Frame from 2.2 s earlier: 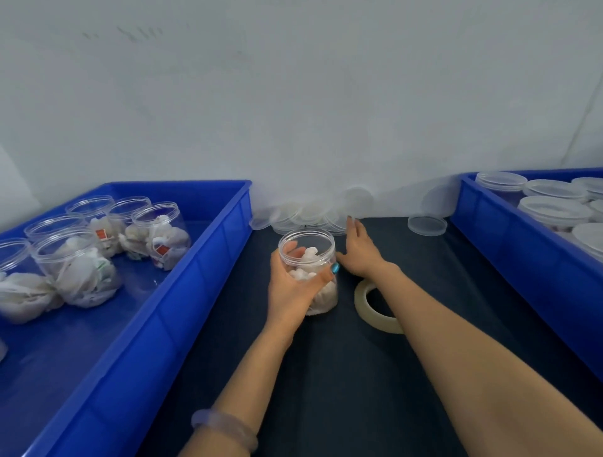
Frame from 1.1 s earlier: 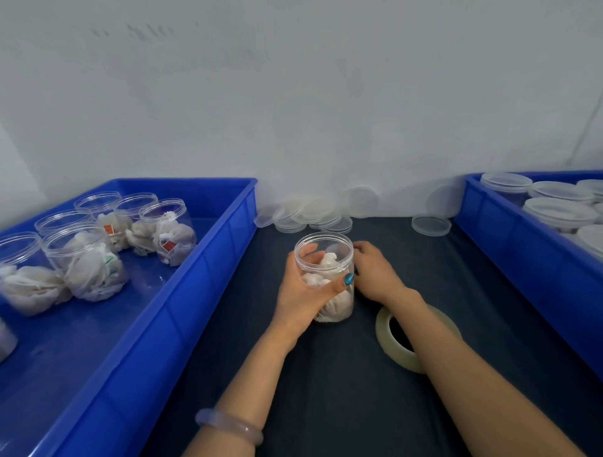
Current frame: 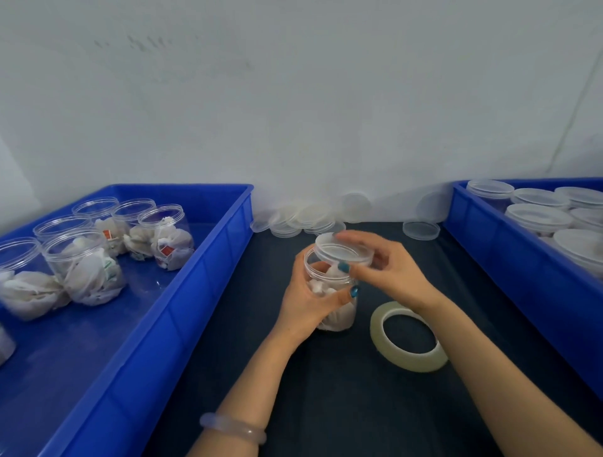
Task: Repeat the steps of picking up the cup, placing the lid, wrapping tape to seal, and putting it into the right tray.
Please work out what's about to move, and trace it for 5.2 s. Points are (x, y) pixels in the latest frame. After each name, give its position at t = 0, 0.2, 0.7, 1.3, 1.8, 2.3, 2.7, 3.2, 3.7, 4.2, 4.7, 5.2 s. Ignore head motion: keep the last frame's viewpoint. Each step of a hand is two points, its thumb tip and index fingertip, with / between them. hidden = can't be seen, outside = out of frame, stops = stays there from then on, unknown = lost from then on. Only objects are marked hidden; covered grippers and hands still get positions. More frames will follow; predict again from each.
clear plastic jar of white sachets: (332, 292) (338, 296) (343, 299) (343, 297) (339, 296) (334, 292) (343, 296) (344, 297) (346, 291) (346, 286) (348, 288) (347, 308)
translucent round plastic lid: (344, 249) (343, 257) (344, 266) (348, 267) (344, 263) (336, 265) (349, 264) (350, 266) (342, 268) (346, 263) (339, 271) (342, 263)
left hand: (356, 294)/(325, 246) (362, 299)/(329, 243) (361, 295)/(324, 234) (364, 287)/(325, 254) (371, 281)/(322, 261) (375, 280)/(324, 264) (372, 281)/(338, 260) (353, 276)/(322, 238) (358, 272)/(336, 244) (332, 254)/(339, 234) (354, 265)/(348, 233) (333, 262)/(320, 228)
right hand: (342, 267)/(336, 236) (337, 282)/(334, 248) (324, 280)/(334, 250) (331, 314)/(345, 254) (320, 315)/(338, 259) (317, 299)/(326, 259) (320, 316)/(347, 261) (320, 313)/(348, 259) (316, 299)/(349, 245) (317, 303)/(355, 245) (323, 310)/(352, 251) (335, 308)/(336, 273)

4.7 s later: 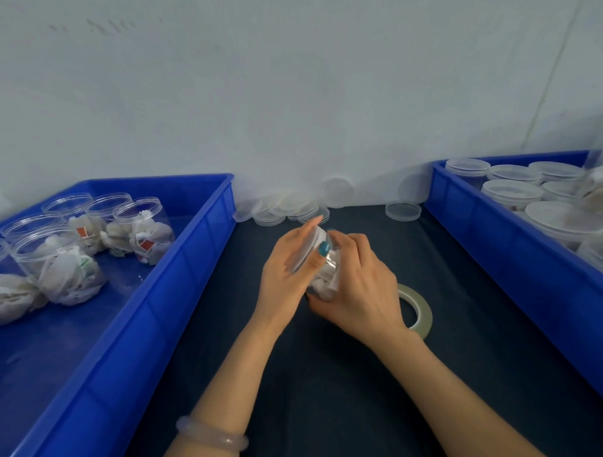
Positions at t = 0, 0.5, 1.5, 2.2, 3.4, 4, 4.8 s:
clear plastic jar of white sachets: (326, 269) (322, 290) (319, 295) (319, 289) stops
roll of clear tape: (396, 313) (396, 313) (396, 313) (381, 256) (393, 227) (383, 234) (418, 226)
left hand: (332, 246)/(326, 216) (310, 244)/(298, 213) (338, 261)/(321, 233) (311, 246)/(326, 229) (354, 257)/(349, 257) (344, 255)/(339, 249) (305, 269)/(301, 268)
right hand: (306, 294)/(332, 234) (314, 290)/(316, 257) (310, 312)/(322, 250) (373, 261)/(378, 271) (371, 254)/(373, 242) (365, 262)/(367, 245) (388, 249)/(414, 251)

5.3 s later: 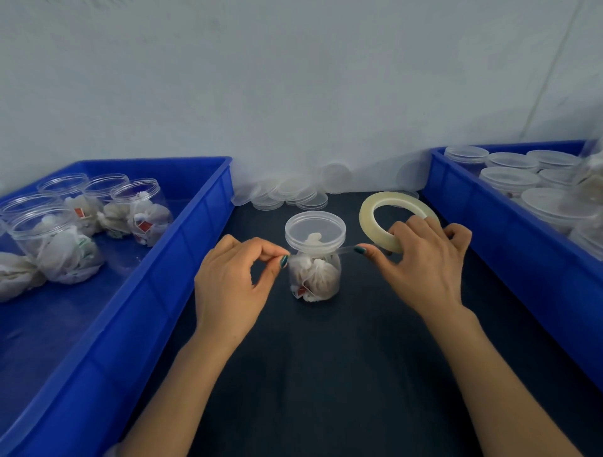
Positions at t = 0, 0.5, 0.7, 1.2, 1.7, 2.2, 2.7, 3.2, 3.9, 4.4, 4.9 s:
clear plastic jar of white sachets: (315, 264) (315, 264) (315, 264) (325, 260) (334, 271) (336, 279) (340, 279) (330, 280) (331, 286) stops
translucent round plastic lid: (316, 230) (316, 230) (316, 230) (324, 225) (335, 237) (337, 244) (342, 238) (334, 245) (337, 247) (332, 248) (350, 245)
roll of clear tape: (399, 222) (396, 224) (394, 226) (389, 222) (392, 228) (379, 246) (377, 238) (392, 229) (383, 230) (379, 228) (378, 227)
left hand: (279, 256)/(283, 252) (288, 246)/(277, 229) (316, 262)/(287, 220) (358, 251)/(310, 198) (353, 269)/(331, 209) (342, 282)/(339, 215) (382, 278)/(338, 201) (343, 278)/(341, 223) (358, 278)/(336, 207) (328, 280)/(337, 215) (371, 253)/(346, 191)
right hand: (363, 237)/(395, 249) (361, 238)/(389, 247) (359, 239)/(388, 248) (369, 239)/(381, 246) (370, 243)/(391, 249) (359, 258)/(377, 264) (360, 259)/(378, 254) (376, 248)/(396, 255) (368, 253)/(383, 255) (366, 249)/(373, 248) (376, 247)/(366, 246)

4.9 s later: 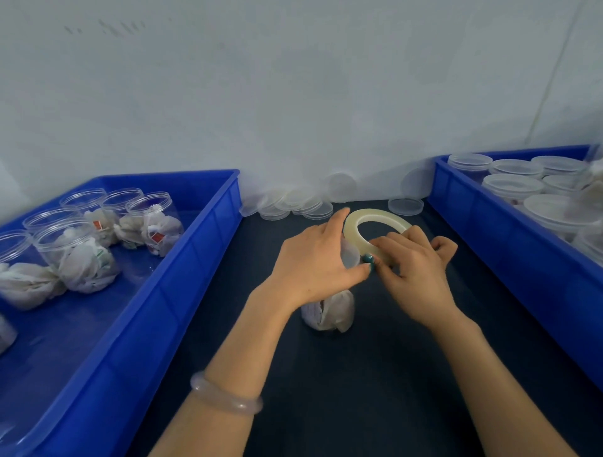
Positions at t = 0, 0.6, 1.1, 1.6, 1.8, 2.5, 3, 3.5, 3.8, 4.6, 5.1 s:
clear plastic jar of white sachets: (330, 295) (344, 311) (340, 309) (340, 297) (343, 281) (559, 152) (565, 154) (527, 163) stops
translucent round plastic lid: (347, 254) (364, 267) (362, 258) (344, 264) (347, 243) (571, 115) (571, 112) hidden hidden hidden (548, 114)
roll of clear tape: (379, 236) (415, 233) (387, 268) (380, 278) stops
clear plastic jar of white sachets: (155, 224) (155, 224) (155, 224) (155, 224) (155, 224) (155, 224) (155, 224) (155, 224) (148, 215) (242, 191) (313, 255)
left hand: (373, 261)/(347, 201) (382, 274)/(362, 214) (381, 258)/(369, 255) (330, 229)/(340, 234) (308, 255)/(321, 258) (309, 266)/(316, 265) (310, 268)/(318, 267) (223, 188)/(229, 179) (161, 228)/(149, 211) (241, 149)/(235, 154) (329, 243)/(305, 217)
right hand: (377, 256)/(368, 254) (398, 231)/(397, 248) (373, 286)/(365, 287) (337, 333)/(330, 278) (335, 308)/(341, 260) (513, 159)/outside (520, 201)/(568, 150) (245, 231)/(235, 212) (148, 256)/(162, 224) (217, 255)/(276, 204) (308, 296)/(322, 252)

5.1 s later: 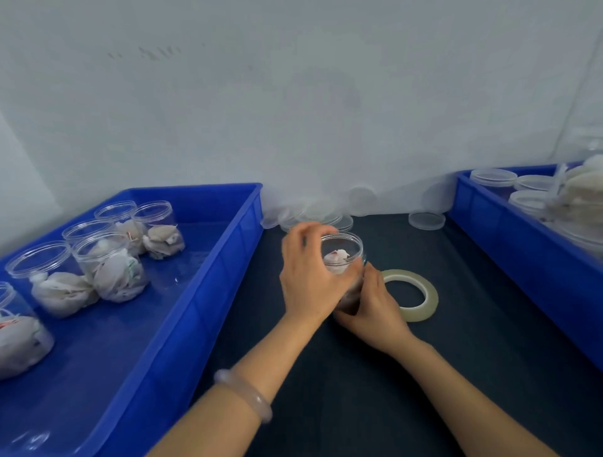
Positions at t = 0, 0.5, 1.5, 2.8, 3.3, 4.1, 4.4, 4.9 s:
clear plastic jar of white sachets: (341, 270) (343, 268) (338, 270) (347, 284) (354, 289) (356, 287) (358, 286) (358, 298)
translucent round plastic lid: hidden hidden hidden (358, 244) (354, 253) (355, 256) (356, 257) (351, 253)
left hand: (358, 259)/(334, 234) (368, 265)/(334, 237) (360, 263)/(328, 239) (364, 271)/(333, 232) (357, 262)/(345, 237) (377, 275)/(348, 238) (395, 274)/(345, 250) (351, 254)/(348, 250)
right hand: (334, 311)/(347, 267) (341, 254)/(340, 246) (352, 260)/(352, 248) (354, 263)/(344, 237) (353, 271)/(358, 241) (340, 308)/(358, 254) (340, 306)/(350, 257) (356, 302)/(348, 272)

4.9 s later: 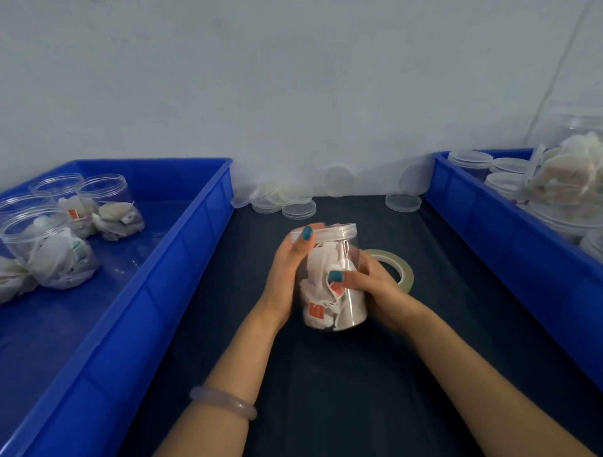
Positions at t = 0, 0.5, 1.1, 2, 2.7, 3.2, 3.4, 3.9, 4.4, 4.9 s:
roll of clear tape: (383, 273) (383, 273) (383, 273) (389, 242) (369, 214) (368, 215) (372, 211) (383, 206) (419, 210) (413, 223)
clear plastic jar of white sachets: (332, 281) (327, 267) (328, 280) (344, 275) stops
translucent round plastic lid: (325, 233) (310, 235) (319, 239) (342, 240) stops
left hand: (324, 234)/(323, 230) (330, 236)/(313, 211) (346, 250)/(315, 211) (366, 256)/(340, 223) (344, 234)/(331, 194) (329, 222)/(323, 213) (335, 220)/(327, 209) (346, 230)/(332, 217) (355, 258)/(353, 262) (320, 272)/(314, 278)
right hand: (329, 286)/(322, 253) (304, 287)/(326, 229) (310, 297)/(322, 243) (391, 238)/(384, 239) (366, 235)/(359, 225) (362, 239)/(358, 229) (364, 237)/(361, 224) (370, 234)/(368, 217) (397, 235)/(421, 236) (392, 241)/(418, 246)

